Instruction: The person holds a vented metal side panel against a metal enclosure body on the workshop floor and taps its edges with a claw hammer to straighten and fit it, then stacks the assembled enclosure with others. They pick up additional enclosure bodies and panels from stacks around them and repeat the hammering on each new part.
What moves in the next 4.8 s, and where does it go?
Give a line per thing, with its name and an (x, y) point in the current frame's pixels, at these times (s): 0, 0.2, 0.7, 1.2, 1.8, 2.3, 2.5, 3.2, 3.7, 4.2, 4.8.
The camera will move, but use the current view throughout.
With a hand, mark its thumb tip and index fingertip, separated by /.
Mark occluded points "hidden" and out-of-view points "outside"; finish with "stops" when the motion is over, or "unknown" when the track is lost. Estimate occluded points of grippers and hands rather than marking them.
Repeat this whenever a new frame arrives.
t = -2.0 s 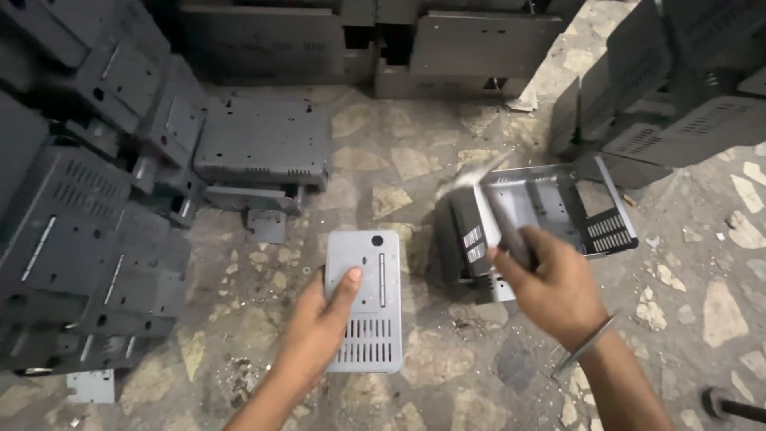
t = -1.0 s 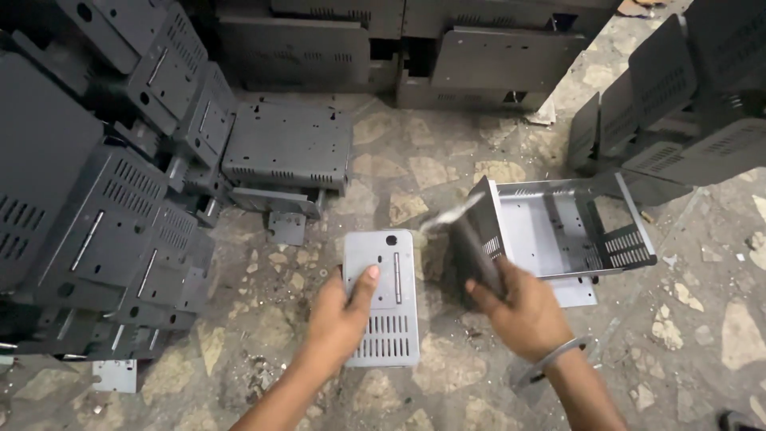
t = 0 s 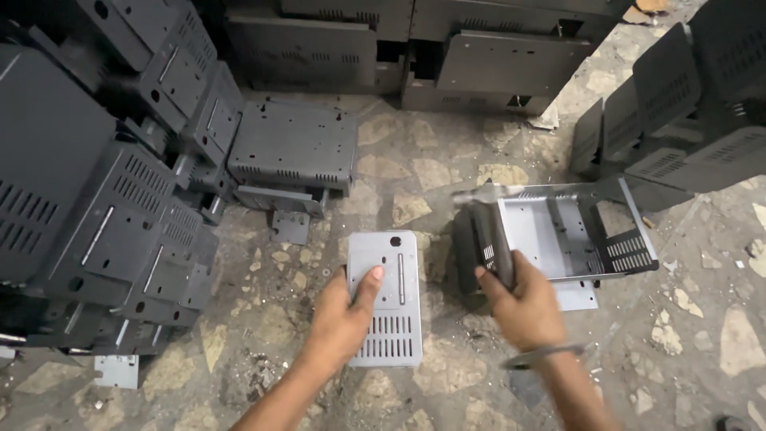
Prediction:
hammer with dark handle: (498, 232) (471, 258) (471, 294) (472, 288) (441, 285) (444, 184) (421, 212) (466, 182) (415, 216) (450, 170) (448, 224)
gray vented metal enclosure with hinged flap: (384, 298) (380, 300) (382, 301) (375, 341) (358, 292) (350, 301) (349, 302) (353, 297) (354, 304) (360, 296) (360, 301)
left hand: (377, 270)/(372, 273) (375, 273)/(371, 275) (381, 380)/(383, 337) (378, 254)/(391, 272) (354, 275)/(362, 274) (344, 284)/(352, 277) (346, 282)/(352, 281) (346, 281)/(357, 281) (350, 283)/(360, 279) (356, 281)/(366, 277) (360, 282)/(369, 276)
right hand: (476, 280)/(490, 282) (449, 298)/(466, 302) (457, 327)/(463, 334) (456, 332)/(466, 336) (430, 323)/(438, 325) (437, 235)/(461, 239) (425, 261)/(438, 246) (451, 234)/(460, 232) (441, 250)/(455, 236) (450, 222)/(470, 214) (445, 275)/(458, 251)

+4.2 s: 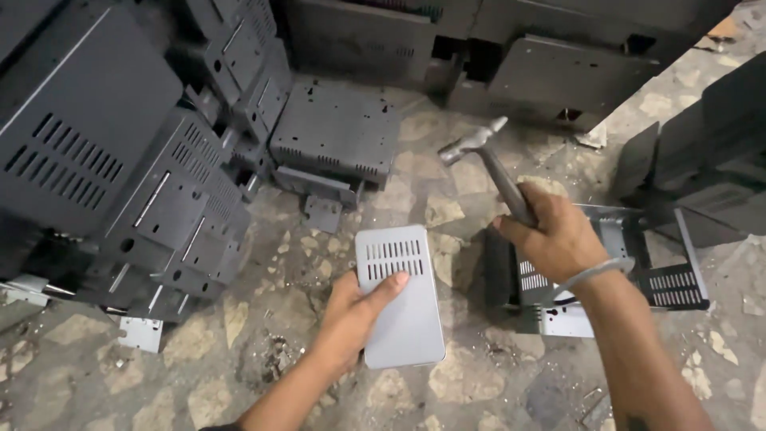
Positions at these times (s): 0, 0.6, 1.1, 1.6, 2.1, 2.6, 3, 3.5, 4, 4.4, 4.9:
hammer with dark handle: (503, 181) (493, 235) (473, 263) (540, 290) (560, 294) (498, 291) (481, 308) (499, 280) (520, 271) (520, 278) (537, 308)
gray vented metal enclosure with hinged flap: (400, 296) (399, 301) (398, 297) (398, 234) (400, 231) stops
left hand: (398, 280)/(406, 278) (402, 281)/(409, 277) (398, 279)/(403, 275) (397, 215)/(388, 205) (397, 215)/(389, 208) (394, 214)/(390, 206) (394, 211)/(387, 207) (395, 212)/(389, 203) (400, 214)/(397, 211) (398, 214)/(394, 208) (397, 212)/(389, 206)
right hand: (498, 233)/(517, 227) (485, 286)/(499, 264) (475, 295)/(482, 282) (508, 318)/(516, 315) (520, 305)/(520, 316) (472, 317)/(488, 324) (458, 330)/(470, 333) (507, 299)/(514, 300) (516, 301)/(527, 303) (503, 310)/(513, 311) (490, 311)/(494, 326)

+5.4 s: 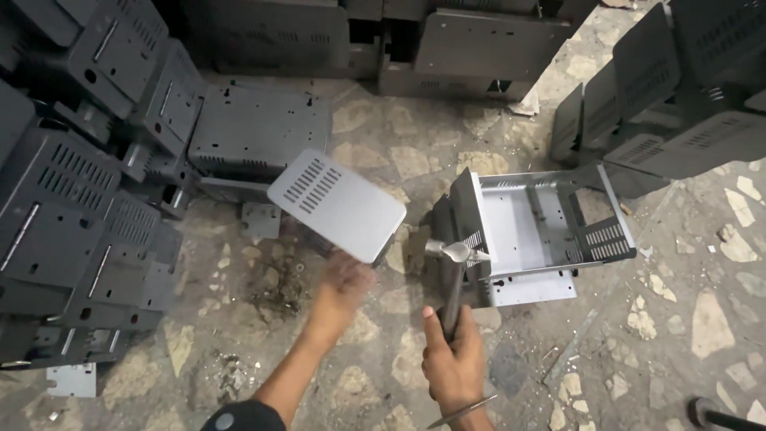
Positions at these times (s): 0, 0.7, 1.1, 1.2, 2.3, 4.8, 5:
hammer with dark handle: (454, 290) (543, 280) (472, 286) (482, 287) (538, 408) hidden hidden
gray vented metal enclosure with hinged flap: (336, 208) (387, 312) (364, 315) (364, 318) (363, 316) (245, 110) (243, 116)
left hand: (358, 265)/(353, 241) (349, 242)/(359, 250) (334, 259)/(339, 268) (335, 260)/(342, 270) (377, 327)/(385, 310) (250, 156)/(267, 151) (258, 158)/(269, 150)
right hand: (428, 308)/(438, 321) (498, 295)/(508, 305) (444, 317)/(453, 322) (448, 313)/(455, 319) (494, 407)/(506, 391) unknown

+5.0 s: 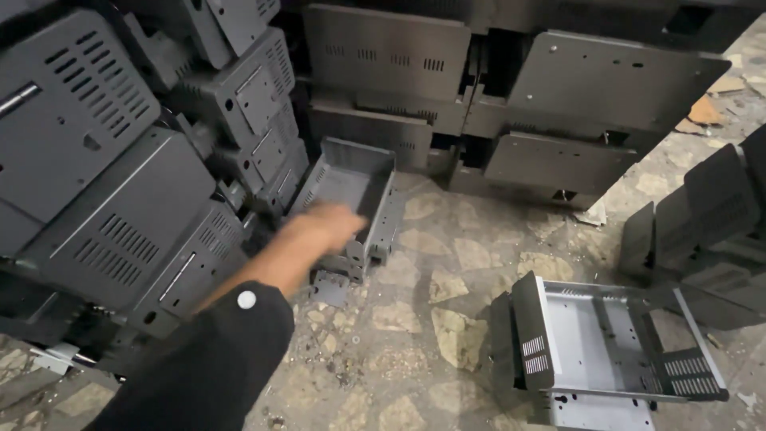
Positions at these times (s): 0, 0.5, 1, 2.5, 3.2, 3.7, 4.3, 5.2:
hammer with dark handle: hidden hidden outside (543, 337) (562, 368) (578, 372) (588, 350) (511, 380)
gray vented metal enclosure with hinged flap: (610, 338) (613, 351) (427, 371) (431, 372) (422, 325) (424, 324) (422, 322) (413, 317)
left hand: (347, 243)/(356, 236) (576, 405)/(566, 365) (414, 316)/(422, 341) (434, 331)/(427, 339) (397, 297)/(396, 304) (397, 300)/(394, 303) (397, 299)/(391, 303) (393, 295)/(394, 297)

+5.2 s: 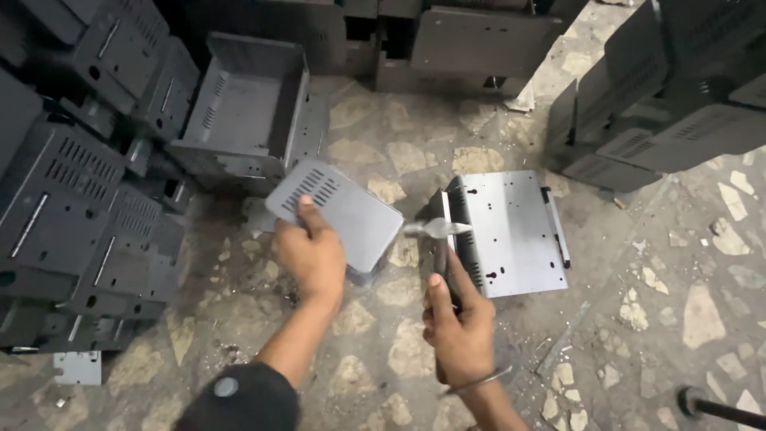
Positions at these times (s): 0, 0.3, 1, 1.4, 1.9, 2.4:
hammer with dark handle: (440, 261) (493, 259) (465, 218) (464, 225) (493, 285) (482, 272)
gray vented metal enclosure with hinged flap: (335, 217) (338, 215) (337, 212) (341, 212) (343, 206) (388, 266)
left hand: (311, 198)/(317, 202) (312, 194)/(311, 207) (311, 195)/(314, 213) (310, 194)/(310, 203) (397, 262)/(383, 257) (343, 227)/(370, 225)
right hand: (431, 280)/(441, 248) (475, 270)/(501, 246) (460, 229)/(460, 203) (463, 240)/(461, 211) (494, 297)/(494, 272) (485, 289)/(485, 255)

